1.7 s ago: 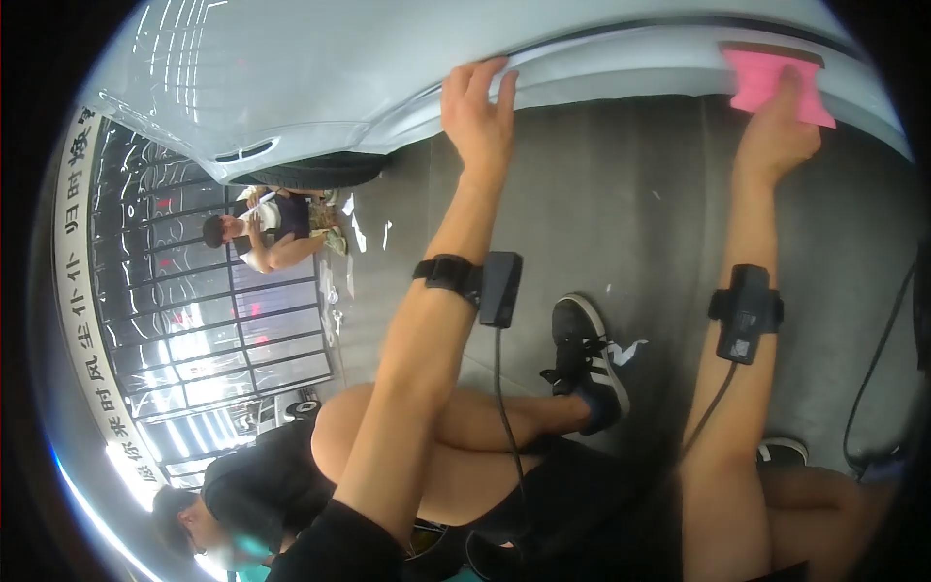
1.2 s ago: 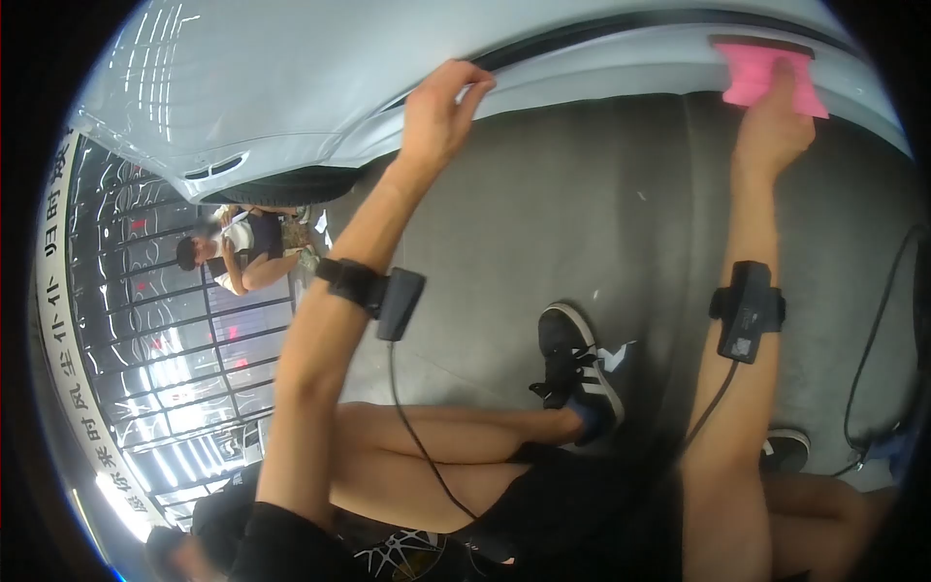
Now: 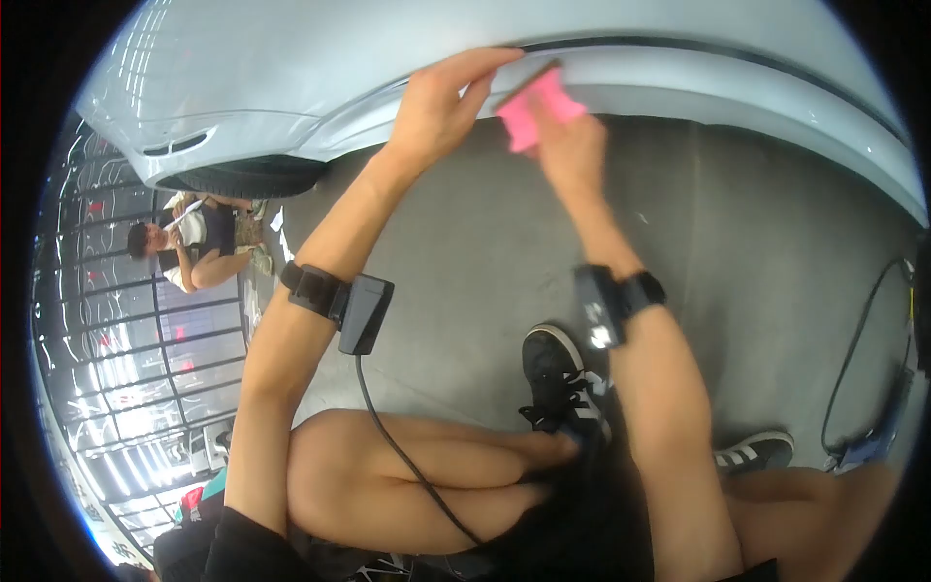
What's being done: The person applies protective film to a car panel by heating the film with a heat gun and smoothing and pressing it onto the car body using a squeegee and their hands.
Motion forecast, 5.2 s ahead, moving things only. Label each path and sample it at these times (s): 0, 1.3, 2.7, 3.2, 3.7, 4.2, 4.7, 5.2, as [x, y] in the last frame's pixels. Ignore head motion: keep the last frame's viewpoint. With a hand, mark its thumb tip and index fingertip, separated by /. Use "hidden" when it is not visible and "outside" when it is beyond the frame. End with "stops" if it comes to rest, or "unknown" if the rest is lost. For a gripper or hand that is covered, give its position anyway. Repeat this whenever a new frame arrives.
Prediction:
pink squeegee: [537, 106] [519, 122] [529, 107] [548, 111] [544, 103] [430, 117] [618, 166] [613, 153]
left hand: [500, 72]/[512, 53] [460, 131]/[458, 97] [475, 87]/[460, 123] [470, 87]/[461, 122] [379, 117]/[392, 142] [379, 114]/[404, 131] [452, 82]/[451, 119] [415, 97]/[401, 129]
right hand: [534, 92]/[545, 112] [497, 121]/[495, 123] [520, 95]/[521, 111] [538, 101]/[542, 119] [536, 96]/[536, 117] [417, 120]/[437, 130] [607, 158]/[606, 172] [606, 145]/[603, 159]

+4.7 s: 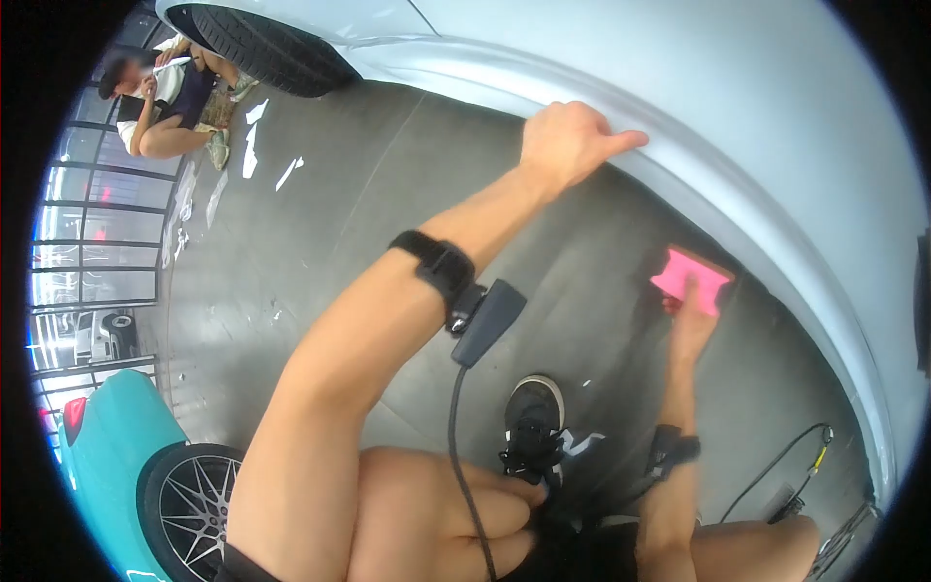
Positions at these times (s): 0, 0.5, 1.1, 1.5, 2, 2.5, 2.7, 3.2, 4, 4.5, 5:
pink squeegee: [692, 279] [704, 275] [701, 277] [722, 279] [710, 272] [696, 275] [700, 275] [701, 275] [785, 399] [810, 420] [829, 418]
left hand: [645, 127]/[599, 149] [565, 92]/[515, 108] [604, 109]/[565, 123] [628, 116]/[592, 143] [518, 55]/[552, 93] [509, 51]/[543, 79] [516, 55]/[537, 77] [647, 133]/[652, 155] [859, 368]/[837, 367] [869, 353]/[856, 349] [864, 347]/[856, 339]
right hand: [690, 270]/[676, 275] [707, 267]/[689, 270] [706, 267]/[686, 271] [727, 270]/[707, 271] [716, 266]/[695, 267] [702, 267]/[683, 268] [706, 266]/[687, 269] [707, 266]/[686, 269] [791, 394]/[800, 389] [821, 416]/[826, 404] [840, 415]/[846, 403]

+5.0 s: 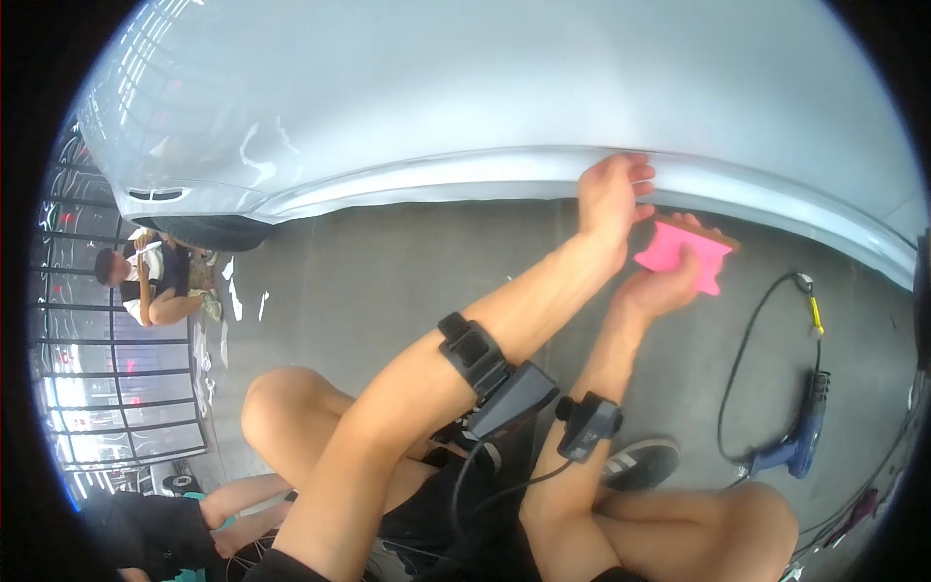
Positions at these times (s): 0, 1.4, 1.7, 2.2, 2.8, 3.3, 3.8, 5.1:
pink squeegee: [687, 255] [637, 209] [620, 193] [645, 214] [704, 223] [680, 202] [495, 229] [484, 240]
left hand: [629, 154]/[641, 157] [586, 211]/[594, 151] [582, 215]/[582, 183] [555, 200]/[565, 168] [322, 210]/[301, 215] [284, 203]/[270, 195] [291, 208]/[276, 196] [291, 187]/[301, 184]
right hand: [689, 240]/[711, 225] [659, 187]/[658, 174] [643, 172]/[640, 160] [659, 191]/[659, 180] [723, 219]/[721, 212] [701, 194]/[700, 193] [496, 215]/[505, 205] [483, 225]/[493, 210]

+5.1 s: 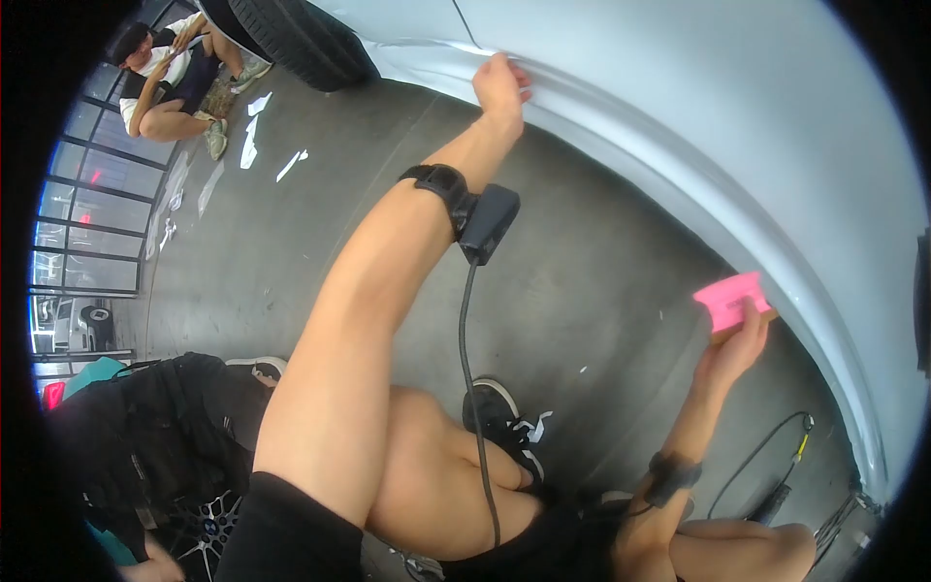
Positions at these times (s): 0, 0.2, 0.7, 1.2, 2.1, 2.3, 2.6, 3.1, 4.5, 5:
pink squeegee: [733, 303] [730, 301] [729, 303] [721, 302] [713, 308] [715, 310] [713, 310] [707, 308] [637, 194] [646, 200]
left hand: [502, 54]/[512, 61] [506, 50]/[511, 55] [519, 65]/[503, 61] [614, 132]/[636, 117] [536, 98]/[542, 64] [507, 78]/[495, 42] [506, 84]/[498, 46] [526, 76]/[531, 62] [586, 105]/[593, 101] [622, 137]/[646, 127]
right hand: [751, 297]/[752, 284] [748, 295]/[747, 282] [746, 294]/[747, 285] [735, 294]/[739, 284] [730, 300]/[731, 290] [731, 303]/[732, 292] [729, 302]/[731, 292] [721, 301]/[722, 290] [660, 128]/[636, 142] [679, 149]/[658, 156]

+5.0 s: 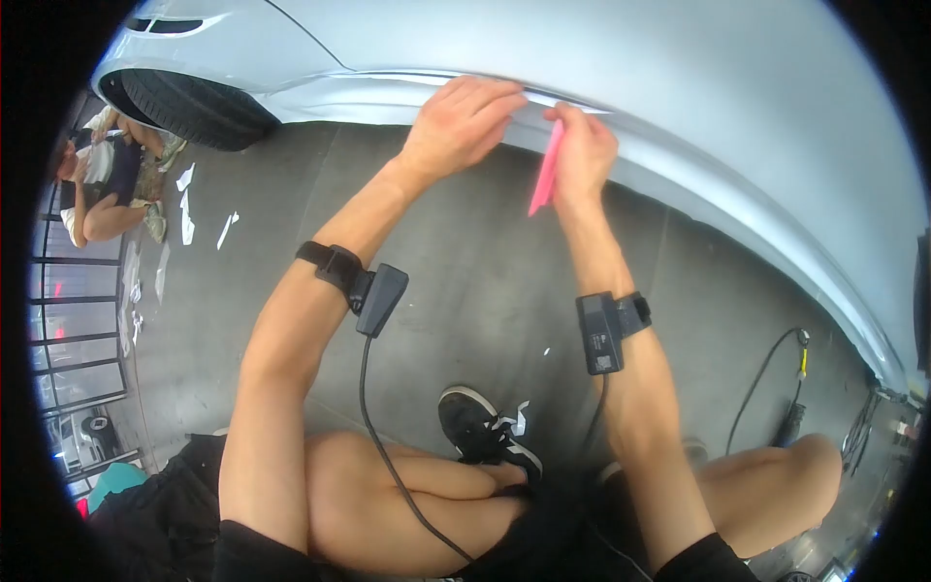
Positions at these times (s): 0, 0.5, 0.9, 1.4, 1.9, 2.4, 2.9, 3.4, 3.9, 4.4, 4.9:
pink squeegee: [547, 167] [607, 245] [634, 306] [699, 267] [726, 220] [702, 192] [688, 197] [671, 174] [624, 183] [638, 159] [563, 131]
left hand: [502, 112]/[522, 94] [563, 134]/[595, 113] [656, 166]/[650, 148] [683, 174]/[677, 161] [680, 167]/[670, 158] [677, 161]/[672, 154] [654, 154]/[688, 149] [621, 155]/[674, 149] [560, 133]/[601, 113] [527, 104]/[526, 99] [524, 107]/[525, 100]
right hand: [567, 104]/[548, 118] [632, 177]/[602, 191] [661, 277]/[624, 272] [715, 257]/[688, 225] [742, 214]/[731, 209] [709, 181]/[691, 203] [693, 193]/[678, 192] [680, 165]/[669, 166] [629, 184]/[620, 183] [639, 159]/[632, 166] [565, 125]/[562, 136]

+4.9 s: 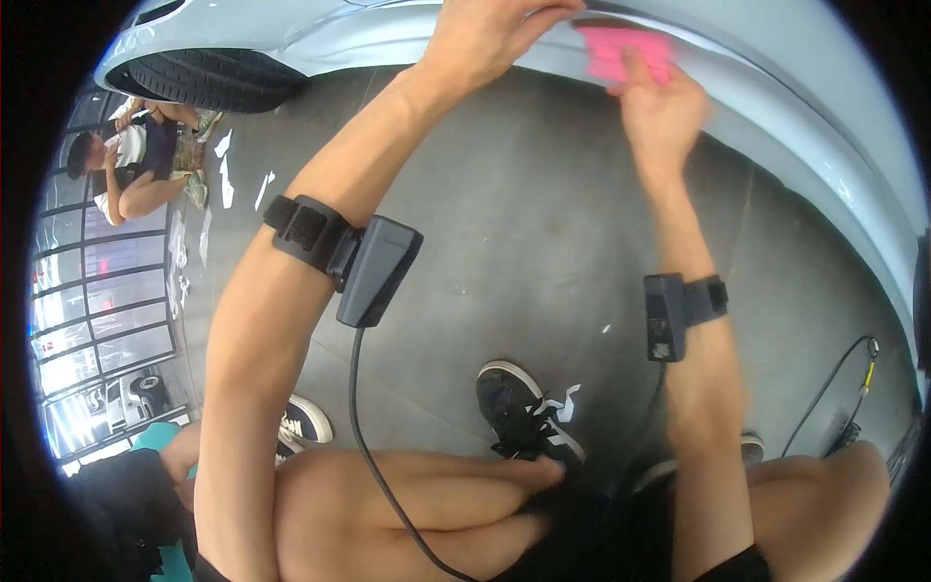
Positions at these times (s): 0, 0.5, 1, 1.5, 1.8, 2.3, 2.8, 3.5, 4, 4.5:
pink squeegee: [627, 52] [670, 92] [594, 42] [495, 39] [561, 30] [427, 25] [601, 127] [614, 201] [628, 210] [656, 194]
left hand: [569, 14]/[569, 6] [456, 15]/outside [488, 4]/outside outside [397, 21]/[401, 18] [396, 24]/[399, 25] [469, 9]/[419, 20] [468, 2]/[424, 23] [442, 2]/[420, 20] [440, 3]/[424, 24]
right hand: [629, 44]/[626, 61] [673, 90]/[665, 99] [591, 36]/[592, 51] [496, 36]/[497, 50] [556, 32]/[562, 39] [422, 21]/[438, 34] [601, 121]/[602, 140] [619, 194]/[613, 207] [634, 204]/[628, 215] [662, 190]/[661, 192]

